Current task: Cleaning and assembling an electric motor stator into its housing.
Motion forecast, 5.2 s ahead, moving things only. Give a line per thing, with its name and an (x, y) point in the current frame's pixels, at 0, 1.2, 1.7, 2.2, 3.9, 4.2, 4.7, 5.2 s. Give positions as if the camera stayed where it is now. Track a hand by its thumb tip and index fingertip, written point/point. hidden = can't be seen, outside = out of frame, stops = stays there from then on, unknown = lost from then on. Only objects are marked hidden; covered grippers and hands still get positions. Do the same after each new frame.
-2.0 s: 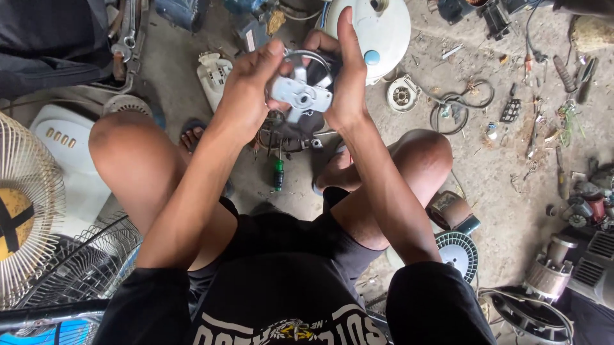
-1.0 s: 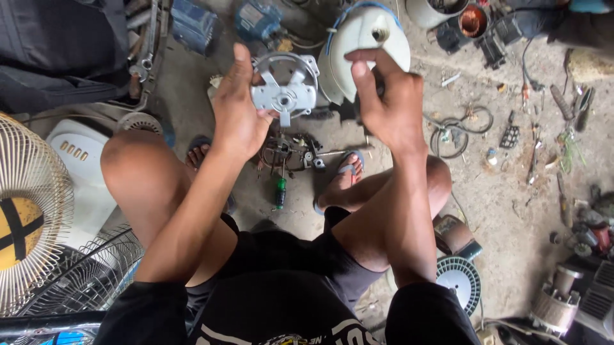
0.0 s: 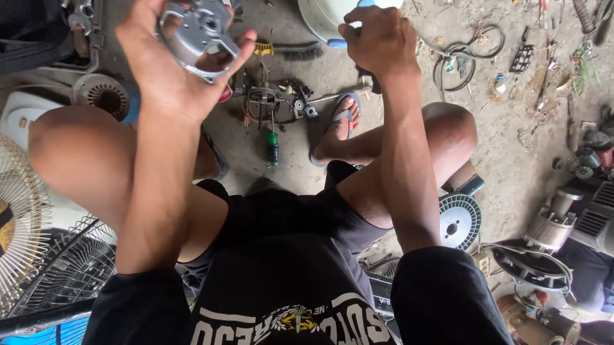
silver motor end housing: (199, 34) (159, 41) (187, 57) hidden (229, 128) hidden hidden hidden
dark grey cloth: (369, 77) (350, 88) (350, 88) (350, 88) (350, 88) (350, 88) (338, 79) (380, 71)
grey rotor with shaft: (303, 93) (300, 89) (300, 87) (307, 91) (305, 92) (307, 107) stops
left hand: outside (100, 8)/outside (159, 24)/(177, 36) (226, 98)/(209, 85) (229, 108)/(225, 120) (217, 104)/(203, 97) (236, 78)/(216, 65) (236, 72)/(227, 79)
right hand: (344, 29)/(349, 20) (305, 90)/(309, 86) (311, 90)/(303, 88) (318, 92)/(303, 85) (299, 97)/(309, 90) (321, 96)/(338, 78) (345, 70)/(345, 76) (397, 38)/(402, 51)

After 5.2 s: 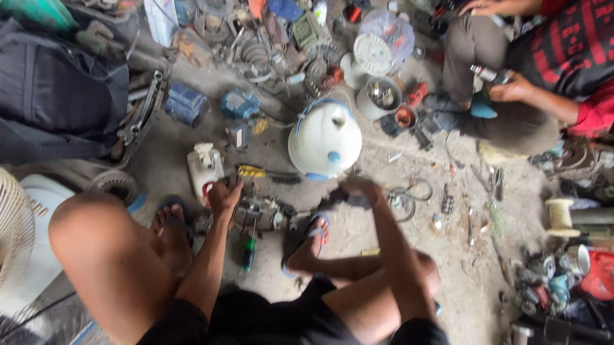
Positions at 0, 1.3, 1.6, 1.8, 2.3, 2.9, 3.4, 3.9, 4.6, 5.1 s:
dark grey cloth: (345, 197) (272, 150) (275, 143) (268, 214) (274, 169) (295, 157) (296, 146) (270, 197) (256, 200) (284, 172)
copper-wound motor stator: (231, 184) (248, 142) (249, 144) (250, 146) (261, 145) (253, 147) (248, 146) (226, 138) (234, 142) (251, 157)
left hand: (242, 179)/(232, 183) (249, 132)/(256, 112) (268, 146)/(265, 127) (267, 149)/(267, 132) (265, 144)/(269, 126) (255, 141)/(256, 122) (230, 128)/(243, 119) (203, 116)/(221, 106) (216, 120)/(232, 111) (241, 134)/(258, 132)
right hand: (357, 176)/(361, 185) (287, 169)/(274, 163) (266, 172)/(250, 173) (271, 173)/(264, 177) (290, 166)/(277, 153) (312, 144)/(316, 142) (307, 153)/(289, 162) (296, 175)/(292, 176) (258, 201)/(253, 195) (268, 174)/(273, 157)

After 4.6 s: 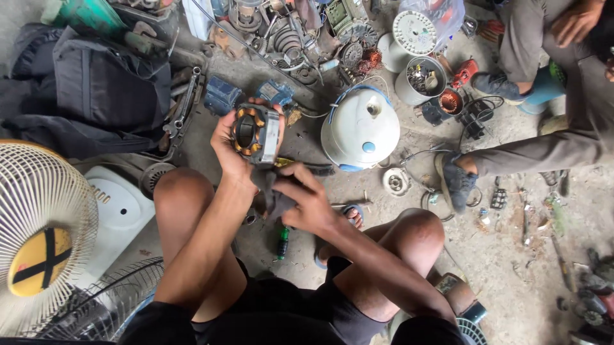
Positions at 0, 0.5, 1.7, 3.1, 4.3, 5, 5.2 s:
dark grey cloth: (274, 192) (298, 164) (327, 130) (301, 165) (313, 163) (326, 156) (310, 178)
copper-wound motor stator: (255, 133) (272, 148) (287, 148) (273, 146) (270, 144) (276, 149) (274, 152)
left hand: (236, 112)/(251, 103) (261, 125)/(278, 123) (275, 127)/(287, 127) (259, 122)/(275, 119) (258, 118)/(279, 112) (264, 126)/(282, 121) (263, 124)/(283, 122)
right hand: (277, 193)/(273, 187) (284, 166)/(288, 149) (317, 120)/(313, 125) (283, 167)/(287, 160) (295, 160)/(306, 162) (307, 173)/(310, 164) (301, 183)/(298, 172)

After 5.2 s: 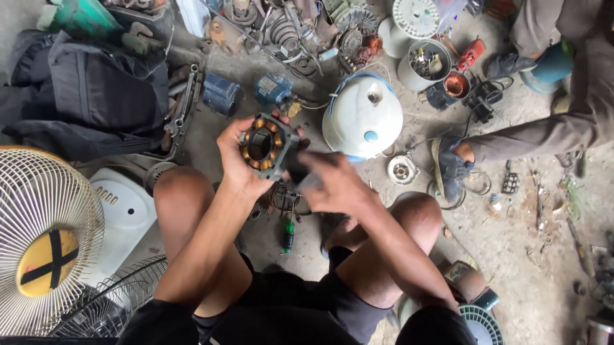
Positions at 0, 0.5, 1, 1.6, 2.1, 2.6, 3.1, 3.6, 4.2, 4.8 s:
dark grey cloth: (303, 171) (317, 160) (296, 175) (287, 180) (290, 174) (297, 165) (284, 164) (281, 165) (297, 162) (279, 166)
copper-wound motor stator: (267, 146) (273, 147) (270, 143) (262, 136) (261, 136) (251, 135) (255, 135) (258, 139) (261, 138) (248, 135)
left hand: (254, 118)/(274, 114) (261, 122)/(278, 118) (255, 120)/(272, 118) (244, 117)/(260, 111) (234, 118)/(253, 107) (229, 115)/(246, 106) (233, 115)/(247, 110) (239, 122)/(254, 117) (241, 121)/(260, 115) (226, 120)/(247, 110)
right hand: (295, 176)/(291, 165) (308, 183)/(302, 162) (298, 179)/(291, 172) (278, 182)/(285, 183) (288, 173)/(289, 177) (295, 168)/(299, 171) (291, 162)/(291, 167) (294, 165)/(287, 161) (306, 166)/(299, 163) (286, 178)/(283, 164)

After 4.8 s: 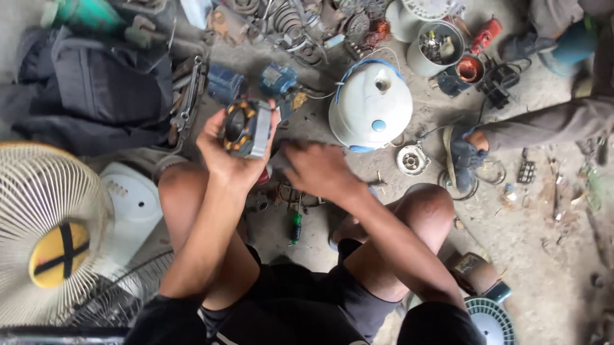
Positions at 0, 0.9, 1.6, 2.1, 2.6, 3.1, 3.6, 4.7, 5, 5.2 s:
dark grey cloth: (280, 158) (280, 150) (274, 162) (290, 145) (276, 162) (287, 157) (278, 163) (266, 155) (274, 155) (284, 156)
left hand: (223, 113)/(244, 102) (217, 109)/(237, 96) (216, 111)/(232, 99) (217, 111)/(236, 100) (227, 112)/(244, 99) (227, 117)/(250, 104) (234, 113)/(253, 106) (218, 108)/(236, 109) stops
right hand: (288, 171)/(285, 156) (285, 158)/(275, 145) (284, 160)/(277, 162) (304, 150)/(295, 145) (284, 157)/(279, 158) (294, 158)/(289, 149) (277, 163)/(283, 170) (264, 152)/(265, 153) (269, 156)/(270, 156) (281, 156)/(282, 158)

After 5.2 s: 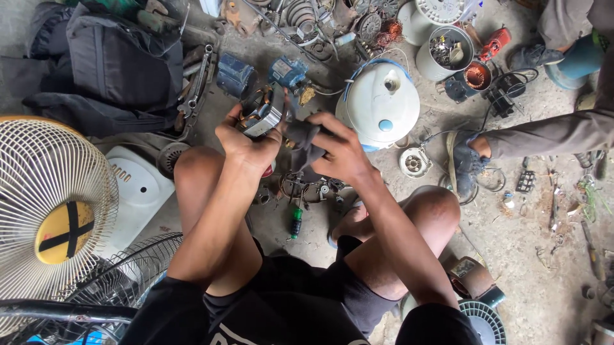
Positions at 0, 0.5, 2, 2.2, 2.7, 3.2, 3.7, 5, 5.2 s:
dark grey cloth: (302, 143) (297, 131) (305, 126) (305, 132) (317, 132) (303, 132) (303, 129) (339, 94) (347, 109)
copper-wound motor stator: (261, 111) (273, 120) (268, 116) (271, 118) (279, 119) (273, 119) (271, 119) (271, 115) (274, 120)
left hand: (243, 98)/(258, 94) (257, 107)/(270, 107) (246, 107)/(257, 108) (250, 105)/(261, 107) (256, 107)/(264, 111) (257, 106)/(264, 112) (253, 106)/(262, 112) (257, 89)/(277, 91) (261, 91)/(283, 94)
right hand: (299, 143)/(300, 145) (290, 132)/(287, 122) (288, 127)/(297, 127) (289, 130)/(300, 132) (316, 106)/(317, 108) (289, 127)/(289, 117) (288, 128)/(287, 120) (347, 86)/(344, 62) (335, 104)/(338, 81)

